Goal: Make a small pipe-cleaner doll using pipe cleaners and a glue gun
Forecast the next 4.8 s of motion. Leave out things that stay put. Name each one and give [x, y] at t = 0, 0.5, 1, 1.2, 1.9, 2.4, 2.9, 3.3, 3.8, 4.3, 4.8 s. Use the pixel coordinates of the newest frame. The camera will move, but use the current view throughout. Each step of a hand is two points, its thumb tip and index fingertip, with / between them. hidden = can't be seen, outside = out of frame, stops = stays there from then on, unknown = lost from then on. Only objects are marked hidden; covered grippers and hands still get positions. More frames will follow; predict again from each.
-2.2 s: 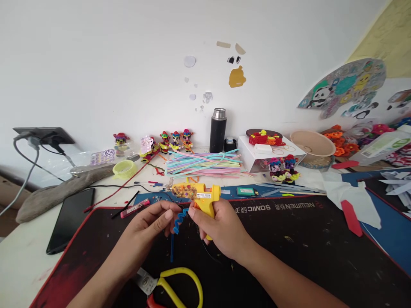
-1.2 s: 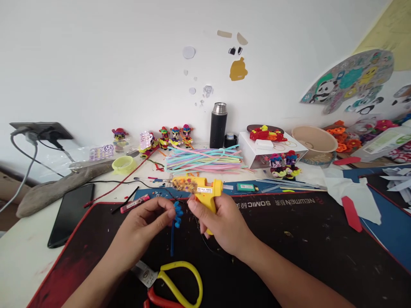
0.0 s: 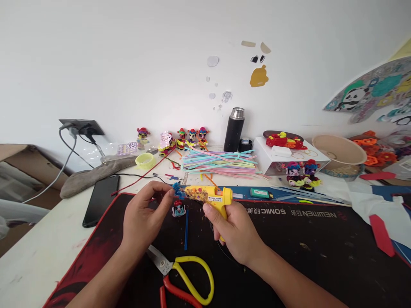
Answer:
right hand: [203, 202]/[214, 230] [203, 203]/[214, 229] [203, 204]/[216, 231] [203, 204]/[216, 232] [202, 206]/[215, 234] stops

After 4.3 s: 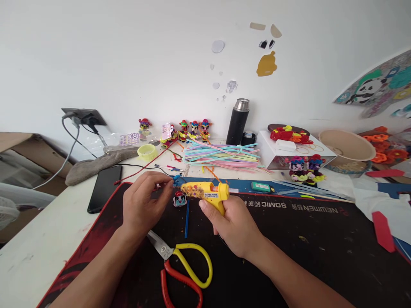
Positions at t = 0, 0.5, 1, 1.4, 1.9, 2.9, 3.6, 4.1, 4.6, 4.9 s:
blue zigzag pipe-cleaner piece: [178, 181] [177, 182] [177, 181] [177, 181] [176, 181] [176, 180] [176, 181] [177, 181] [169, 174] [172, 175]
left hand: [170, 180]/[172, 183] [168, 180]/[171, 182] [168, 180]/[171, 182] [168, 179]/[170, 182] [167, 179]/[168, 181] [166, 178]/[168, 181] [168, 180]/[170, 182] [168, 180]/[170, 182] [159, 174]/[160, 178] [164, 176]/[165, 181]
right hand: [200, 201]/[214, 227] [202, 198]/[214, 224] [202, 199]/[215, 224] [202, 199]/[216, 224] [203, 200]/[216, 223] [203, 198]/[216, 221] [202, 199]/[215, 222] [202, 198]/[215, 221] [201, 201]/[219, 218] [205, 196]/[219, 213]

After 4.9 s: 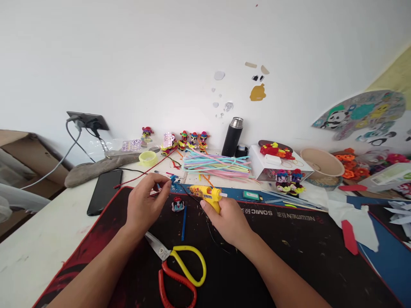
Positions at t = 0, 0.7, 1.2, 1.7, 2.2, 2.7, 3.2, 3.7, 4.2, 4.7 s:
yellow hot glue gun: [208, 194] [213, 188] [205, 202] [195, 208] [193, 218] stops
blue zigzag pipe-cleaner piece: [174, 181] [178, 181] [180, 182] [180, 182] [194, 200] [196, 202] [196, 204] [198, 201] [203, 195] [204, 194]
left hand: [167, 181]/[168, 186] [173, 184]/[173, 186] [175, 184]/[175, 187] [179, 183]/[177, 188] [193, 193]/[189, 200] [197, 195]/[193, 203] [200, 197]/[195, 203] [200, 197]/[196, 204] [180, 189]/[176, 189] [182, 200]/[177, 199]
right hand: [202, 201]/[214, 216] [209, 193]/[216, 204] [200, 209]/[206, 202] [196, 211]/[202, 201] [201, 204]/[198, 203] [201, 204]/[198, 205] [200, 205]/[197, 206] [202, 206]/[200, 207] [208, 197]/[209, 200] [208, 197]/[209, 199]

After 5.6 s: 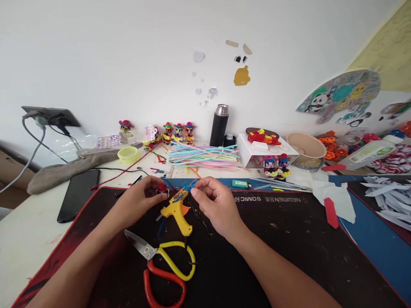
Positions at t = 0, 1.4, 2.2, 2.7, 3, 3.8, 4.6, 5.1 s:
blue zigzag pipe-cleaner piece: [188, 187] [185, 194] [183, 195] [185, 194] [185, 196] [184, 196] [184, 198] [181, 195]
right hand: [190, 189]/[194, 191] [188, 190]/[192, 193] [185, 190]/[190, 195] [188, 187]/[191, 191] [186, 188]/[190, 194] [188, 186]/[192, 194] [187, 186]/[190, 194] [180, 194]/[185, 193]

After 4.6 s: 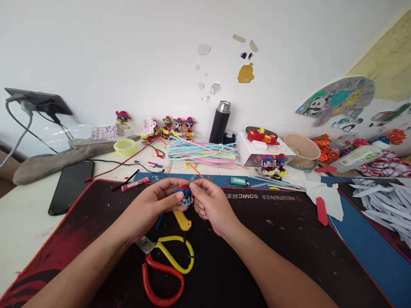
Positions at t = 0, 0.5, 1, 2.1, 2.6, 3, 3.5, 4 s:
left hand: [186, 192]/[189, 185] [185, 189]/[184, 184] [187, 193]/[187, 186] [182, 188]/[183, 183] [184, 188]/[180, 187] [183, 186]/[179, 187] [184, 185]/[179, 187] [185, 184]/[179, 190]
right hand: [189, 182]/[191, 190] [182, 190]/[186, 189] stops

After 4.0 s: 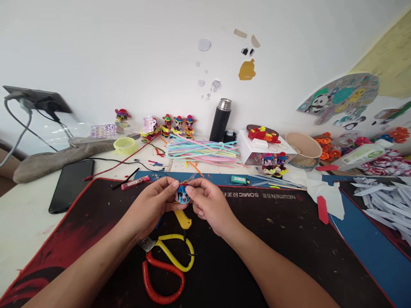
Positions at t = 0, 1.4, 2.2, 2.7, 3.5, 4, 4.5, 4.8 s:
left hand: [185, 182]/[179, 189] [187, 189]/[176, 187] [183, 190]/[178, 187] [184, 191]/[178, 190] [181, 194]/[182, 192] [181, 193]/[182, 188] [181, 194]/[182, 190] [183, 192]/[183, 185]

